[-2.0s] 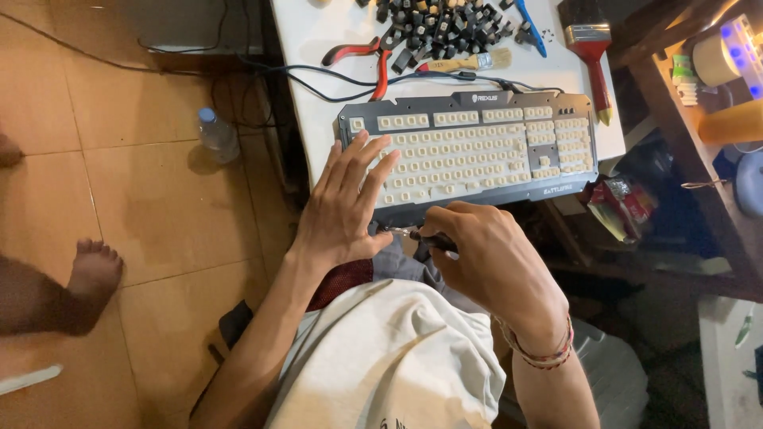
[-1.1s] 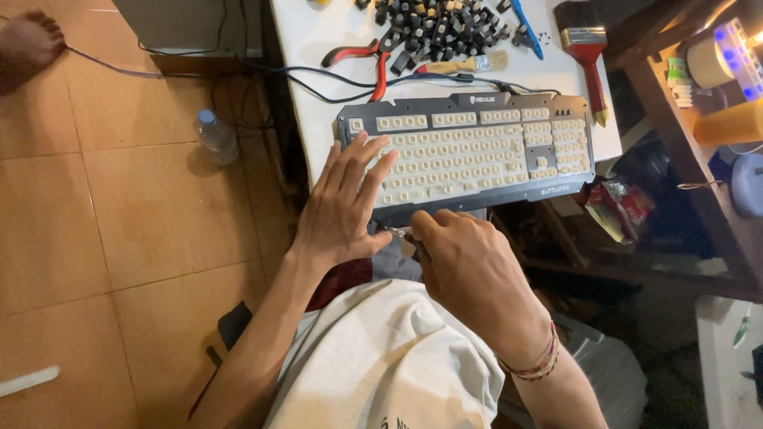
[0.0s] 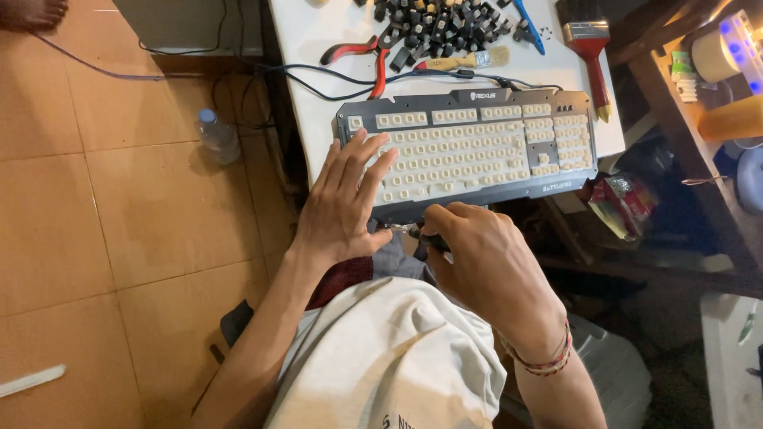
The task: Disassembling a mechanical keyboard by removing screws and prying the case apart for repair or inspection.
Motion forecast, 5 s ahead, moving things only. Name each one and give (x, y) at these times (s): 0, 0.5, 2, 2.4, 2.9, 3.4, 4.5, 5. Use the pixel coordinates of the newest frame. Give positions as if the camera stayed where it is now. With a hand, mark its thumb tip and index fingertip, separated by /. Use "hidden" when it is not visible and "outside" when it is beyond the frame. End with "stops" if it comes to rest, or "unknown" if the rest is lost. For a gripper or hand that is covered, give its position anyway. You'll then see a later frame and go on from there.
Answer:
black precision screwdriver: (424, 237) (424, 237) (427, 236) (428, 236) (411, 236) (412, 233) (529, 199) (586, 150)
tiny black screw: hidden hidden hidden hidden hidden hidden (475, 157) (568, 92)
left hand: (386, 230)/(395, 154) (386, 229)/(394, 154) (385, 229)/(394, 155) (387, 229)/(394, 155) (387, 230)/(395, 155) (387, 230)/(395, 154) (476, 173)/(476, 149) (567, 90)/(566, 91)
right hand: (435, 249)/(433, 237) (431, 244)/(438, 241) (422, 242)/(437, 243) (425, 239)/(437, 243) (432, 245)/(430, 246) (430, 239)/(425, 225) (525, 202)/(533, 202) (583, 152)/(592, 152)

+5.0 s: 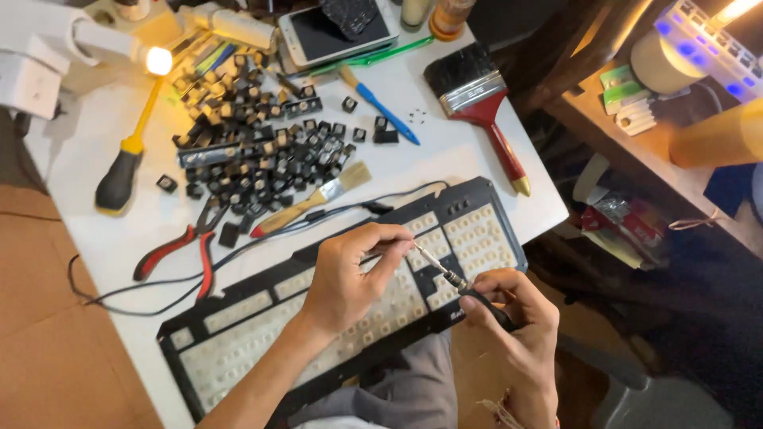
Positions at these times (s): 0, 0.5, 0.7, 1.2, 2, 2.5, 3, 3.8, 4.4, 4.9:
black precision screwdriver: (467, 292) (479, 178) (478, 178) (459, 283) (386, 425) (345, 403) (341, 390) outside outside (374, 416)
left hand: (406, 245)/(414, 236) (426, 141)/(424, 120) (422, 147)/(422, 118) (380, 240)/(393, 213) (283, 377)/(304, 351) (288, 379)/(313, 351) (288, 382)/(310, 355) (357, 421)/outside outside (354, 415)/(321, 359)
right hand: (463, 296)/(476, 293) (474, 186)/(484, 184) (474, 186)/(484, 183) (474, 284)/(470, 284) outside/(381, 421) (365, 423)/outside outside outside/(309, 402) outside/(334, 411) (371, 420)/outside

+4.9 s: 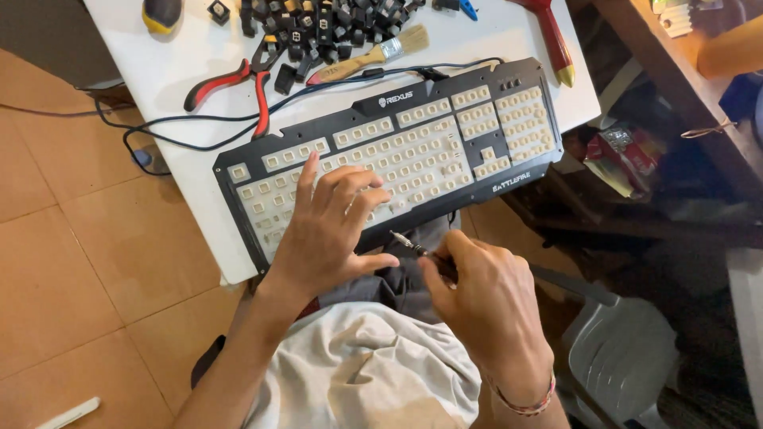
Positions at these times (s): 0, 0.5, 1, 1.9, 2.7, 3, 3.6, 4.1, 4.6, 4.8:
black precision screwdriver: (429, 256) (429, 256) (436, 257) (416, 245) (458, 244) (496, 225) (555, 90) (555, 66) (571, 139) (564, 184)
tiny black screw: hidden hidden hidden hidden (399, 218) (432, 187) hidden hidden hidden hidden
left hand: (404, 264)/(382, 200) (394, 258)/(382, 201) (394, 250)/(382, 204) (396, 247)/(385, 202) (401, 232)/(395, 204) (423, 200)/(429, 181) (481, 57)/(482, 52) (475, 13)/(479, 14) (495, 87)/(499, 80) (501, 181)/(475, 169)
right hand: (427, 259)/(448, 278) (431, 273)/(431, 238) (439, 275)/(441, 242) (440, 252)/(450, 263) (458, 261)/(457, 241) (492, 236)/(493, 222) (547, 101)/(551, 87) (547, 76)/(553, 57) (563, 145)/(569, 126) (558, 191)/(558, 179)

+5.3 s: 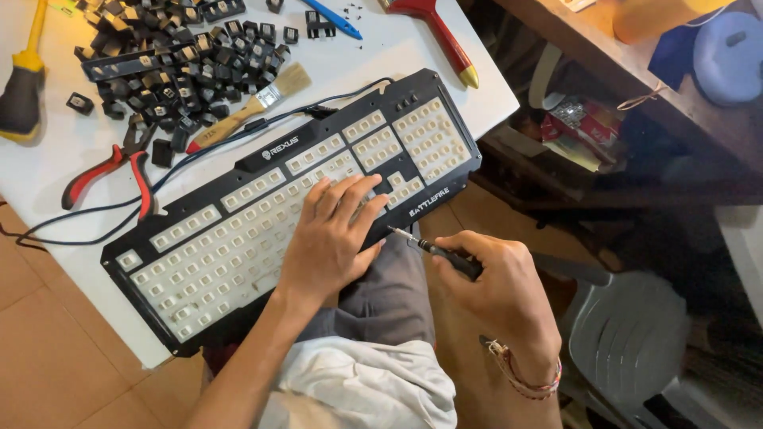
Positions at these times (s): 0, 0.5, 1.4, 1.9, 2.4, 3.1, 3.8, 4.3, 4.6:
black precision screwdriver: (439, 251) (400, 234) (417, 243) (405, 238) (410, 238) (416, 232) (424, 235) (455, 214) (464, 163)
tiny black screw: hidden hidden hidden hidden hidden hidden (383, 217) (397, 186) hidden
left hand: (381, 240)/(382, 200) (379, 238)/(386, 198) (383, 237)/(387, 200) (382, 236)/(386, 198) (383, 233)/(382, 197) (380, 228)/(380, 191) (381, 228)/(380, 192) (387, 199)/(387, 175) (392, 141)/(401, 139)
right hand: (440, 262)/(434, 249) (406, 254)/(424, 259) (412, 256)/(441, 262) (418, 246)/(433, 239) (422, 231)/(432, 218) (412, 240)/(422, 198) (429, 248)/(428, 218) (454, 222)/(469, 195) (457, 169)/(477, 145)

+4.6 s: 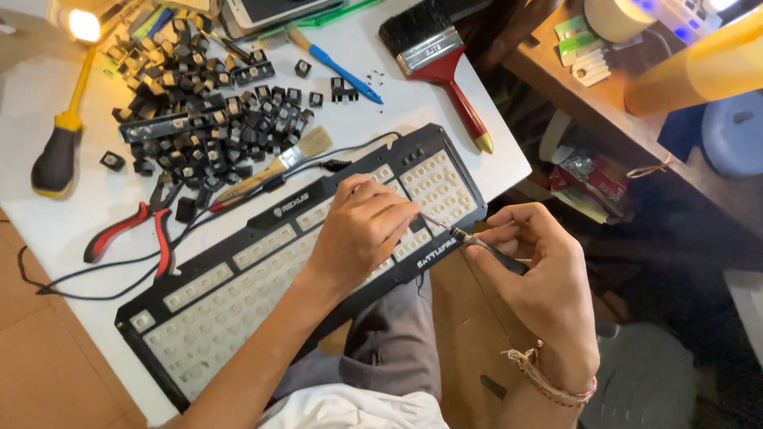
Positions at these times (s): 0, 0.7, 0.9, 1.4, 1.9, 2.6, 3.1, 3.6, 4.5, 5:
black precision screwdriver: (476, 243) (479, 172) (517, 229) (519, 268) (519, 265) (509, 250) (502, 250) (512, 251) (522, 254) (515, 259)
left hand: (406, 212)/(415, 211) (393, 119)/(402, 106) (447, 202)/(453, 169) (447, 256)/(471, 203) stops
right hand: (468, 247)/(489, 227) (478, 171)/(497, 153) (513, 229)/(531, 207) (523, 275)/(537, 255) (522, 274)/(530, 252) (518, 260)/(543, 264) (520, 260)/(537, 263) (513, 258)/(526, 225) (497, 249)/(537, 216) (517, 257)/(531, 228)

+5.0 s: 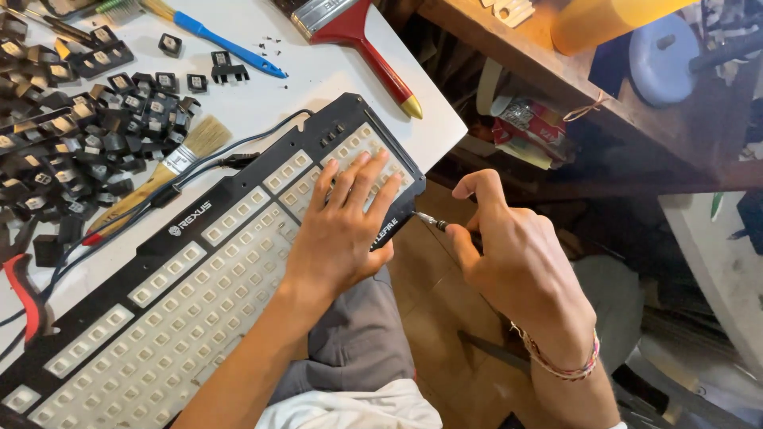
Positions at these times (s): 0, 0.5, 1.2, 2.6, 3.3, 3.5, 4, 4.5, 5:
black precision screwdriver: (457, 231) (464, 229) (398, 117) (367, 110) (373, 113) stops
tiny black screw: (414, 213) (402, 201) hidden hidden hidden hidden hidden hidden hidden
left hand: (386, 240)/(398, 176) (398, 223)/(395, 181) (274, 75)/(283, 62) (294, 113)/(283, 91) (335, 297)/(284, 197) (321, 304)/(286, 205) (326, 312)/(282, 206) (332, 319)/(277, 207) (332, 320)/(277, 212)
right hand: (455, 232)/(465, 198) (460, 236)/(489, 200) (390, 112)/(414, 87) (349, 125)/(356, 123) (391, 245)/(410, 207) (396, 239)/(414, 214) (399, 242)/(415, 215) (397, 231)/(418, 202) (396, 229)/(408, 204)

